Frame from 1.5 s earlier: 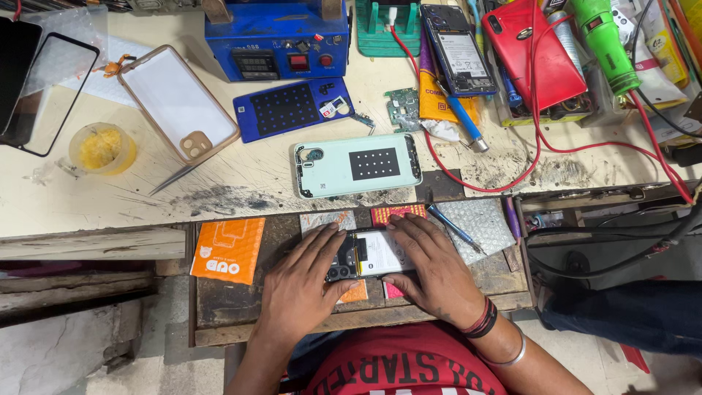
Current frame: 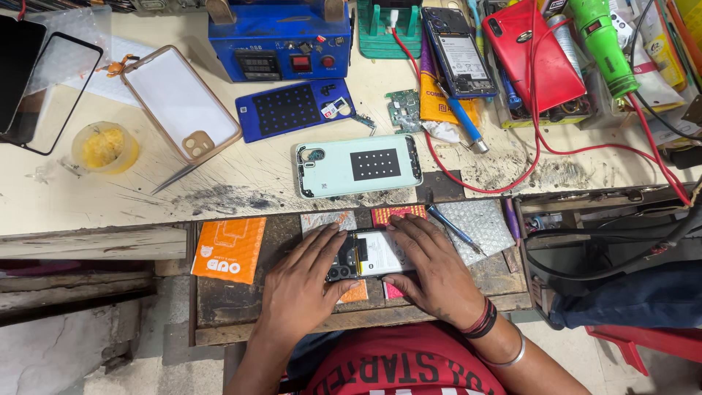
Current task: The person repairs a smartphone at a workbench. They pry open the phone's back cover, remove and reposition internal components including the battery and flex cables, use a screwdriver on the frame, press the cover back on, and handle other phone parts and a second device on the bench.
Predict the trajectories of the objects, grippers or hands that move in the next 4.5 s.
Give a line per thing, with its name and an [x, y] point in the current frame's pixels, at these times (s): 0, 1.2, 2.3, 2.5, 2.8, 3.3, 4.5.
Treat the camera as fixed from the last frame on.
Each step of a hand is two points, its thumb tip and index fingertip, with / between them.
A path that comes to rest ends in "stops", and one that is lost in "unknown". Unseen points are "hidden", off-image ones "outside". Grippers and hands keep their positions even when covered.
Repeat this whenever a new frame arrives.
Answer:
smartphone with exposed battery: [371, 253] [371, 253] [371, 247] [371, 250] [372, 254] [386, 252] [379, 254]
slim blue precision screwdriver: [454, 228] [454, 228] [454, 228] [454, 228] [454, 228] [460, 216] [402, 230]
left hand: [356, 283]/[339, 232] [355, 282]/[340, 234] [355, 275]/[341, 227] [355, 278]/[342, 230] [357, 287]/[344, 235] [365, 277]/[349, 237] [334, 250]/[329, 243]
right hand: [385, 279]/[391, 226] [385, 279]/[390, 227] [384, 271]/[389, 221] [385, 275]/[390, 223] [400, 272]/[410, 224] [477, 232]/[477, 218] [402, 240]/[410, 231]

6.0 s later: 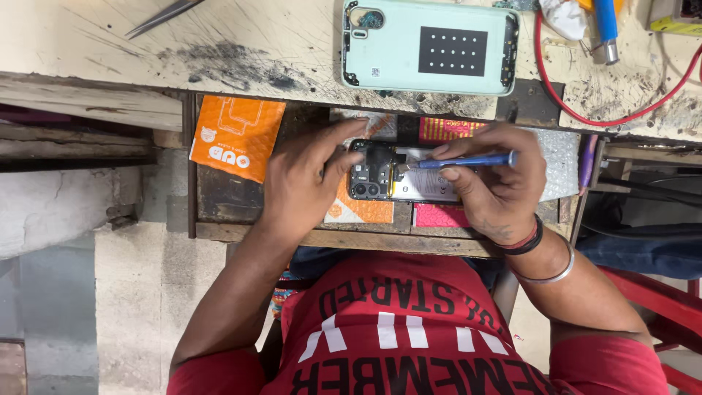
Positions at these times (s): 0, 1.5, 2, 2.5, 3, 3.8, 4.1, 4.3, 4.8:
smartphone with exposed battery: [409, 174] [376, 189] [377, 190] [375, 193] [456, 166] [457, 166] [377, 182] stops
slim blue precision screwdriver: [461, 161] hidden hidden hidden hidden hidden [382, 154] [359, 140] [372, 138]
left hand: [362, 157]/[359, 121] [342, 148]/[365, 123] [346, 152]/[356, 128] [347, 151]/[353, 124] [341, 151]/[351, 121] [334, 149]/[347, 123] [291, 119]/[285, 109] [287, 116]/[282, 109] [307, 118]/[302, 104]
right hand: [445, 168]/[476, 140] [380, 174]/[350, 162] [369, 170]/[342, 157] [360, 178]/[335, 166] [362, 180]/[328, 159] [354, 181]/[333, 161] [369, 160]/[385, 150] [358, 153]/[357, 146] [380, 150]/[382, 136]

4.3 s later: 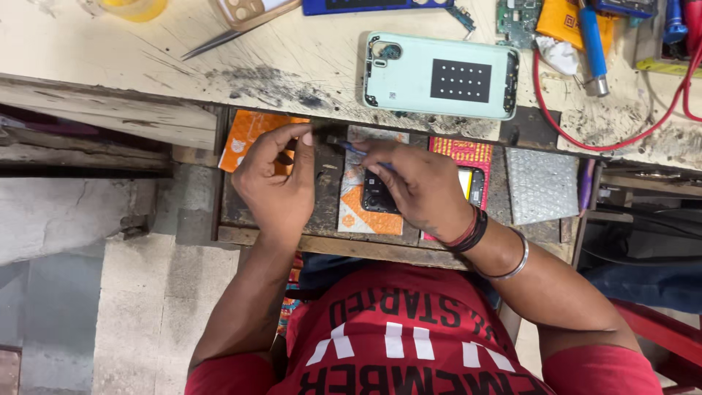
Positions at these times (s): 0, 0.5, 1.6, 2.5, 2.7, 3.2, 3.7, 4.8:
smartphone with exposed battery: [384, 197] [384, 197] [384, 197] [418, 188] [418, 190] [421, 180] stops
slim blue precision screwdriver: [371, 158] [384, 156] [419, 151] [434, 161] [450, 182] [401, 207] hidden hidden
left hand: [306, 133]/[302, 127] [324, 136]/[320, 123] [358, 160]/[350, 151] [374, 178]/[366, 139] [381, 182]/[373, 139] [379, 187]/[376, 150] [377, 185]/[375, 151] [371, 183]/[379, 158]
right hand: [370, 170]/[369, 163] [390, 167]/[393, 155] [426, 149]/[437, 139] [438, 162]/[459, 143] [435, 186]/[456, 168] [394, 216]/[407, 197] [398, 236]/[377, 232] [395, 223]/[372, 219]

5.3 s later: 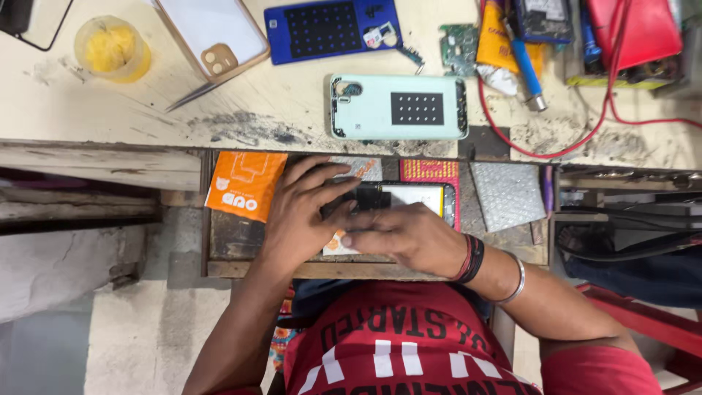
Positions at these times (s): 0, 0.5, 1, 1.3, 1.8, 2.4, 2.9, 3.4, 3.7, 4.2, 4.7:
smartphone with exposed battery: [401, 197] [399, 199] [392, 213] [397, 215] [391, 212] [389, 201] [389, 197] [392, 197] [394, 200] [392, 209] [396, 211]
slim blue precision screwdriver: hidden hidden hidden hidden hidden hidden hidden hidden hidden [403, 222] [498, 174]
left hand: [352, 204]/[356, 181] [353, 202]/[356, 180] [343, 216]/[349, 193] [340, 219]/[346, 196] [342, 209]/[345, 192] [332, 205]/[339, 183] [336, 196]/[342, 178] [339, 194]/[344, 177] [339, 199]/[345, 180] [333, 196]/[338, 182] [342, 153]/[340, 133]
right hand: [378, 245]/[351, 242] [368, 251]/[345, 252] [353, 271]/[338, 269] [351, 277]/[333, 279] [358, 264]/[336, 264] [347, 244]/[323, 242] [344, 239]/[326, 225] [347, 239]/[332, 222] [355, 246]/[335, 234] [384, 247]/[401, 236] [481, 193]/[489, 184]

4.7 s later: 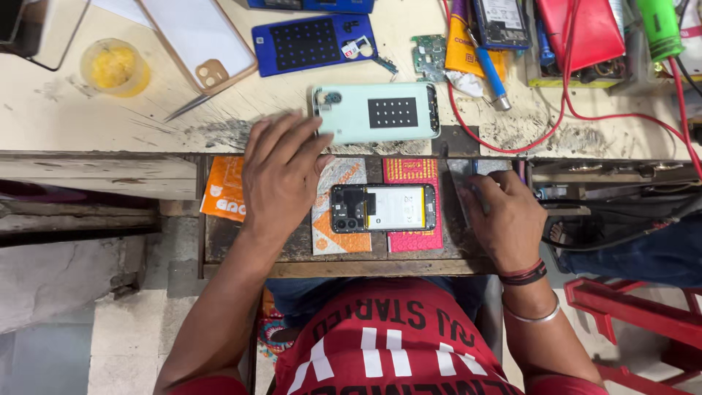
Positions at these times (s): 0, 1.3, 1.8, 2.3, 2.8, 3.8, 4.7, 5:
mint green phone back cover: [374, 113] [385, 207] [384, 204] [385, 201] [384, 200] [388, 194] [394, 207] [393, 209]
left hand: [330, 156]/[327, 137] [345, 195]/[338, 183] [345, 196]/[339, 173] [349, 234]/[345, 174] [354, 227]/[352, 175] [353, 214]/[364, 180] [351, 213]/[369, 200] [356, 217]/[370, 199]
right hand: [464, 190]/[470, 181] [425, 216]/[433, 185] [422, 210]/[428, 179] [408, 235]/[410, 189] [406, 233]/[408, 185] [420, 225]/[404, 194] [420, 225]/[415, 202] [422, 224]/[415, 205]

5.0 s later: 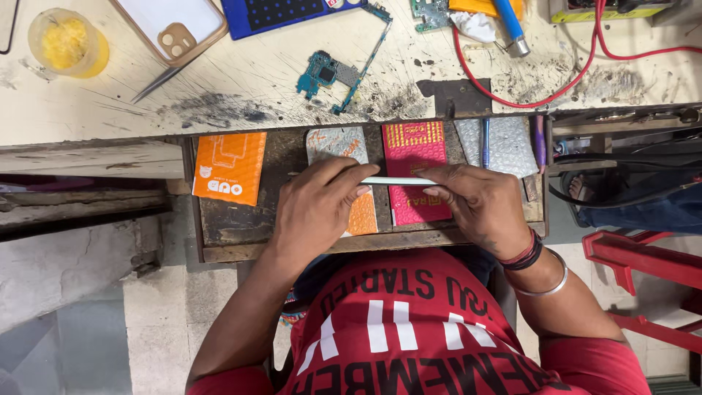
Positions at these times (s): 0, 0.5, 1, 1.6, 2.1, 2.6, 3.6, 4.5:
smartphone with exposed battery: [397, 183] [399, 185] [394, 186] [394, 184] [402, 187] [410, 198] [388, 217] [343, 203]
mint green phone back cover: [397, 180] [399, 183] [394, 182] [394, 182] [402, 185] [410, 194] [388, 214] [343, 201]
left hand: [360, 189]/[372, 169] [377, 187]/[379, 173] [347, 189]/[360, 173] [343, 183]/[360, 170] [341, 184]/[359, 173] [383, 198]/[394, 179] [376, 217]/[375, 202] [329, 214]/[322, 194]
right hand: [431, 191]/[423, 172] [434, 190]/[421, 170] [435, 186]/[427, 170] [431, 188]/[428, 171] [442, 191]/[444, 177] [441, 199]/[438, 187] [415, 207]/[410, 187] [398, 202]/[391, 180]

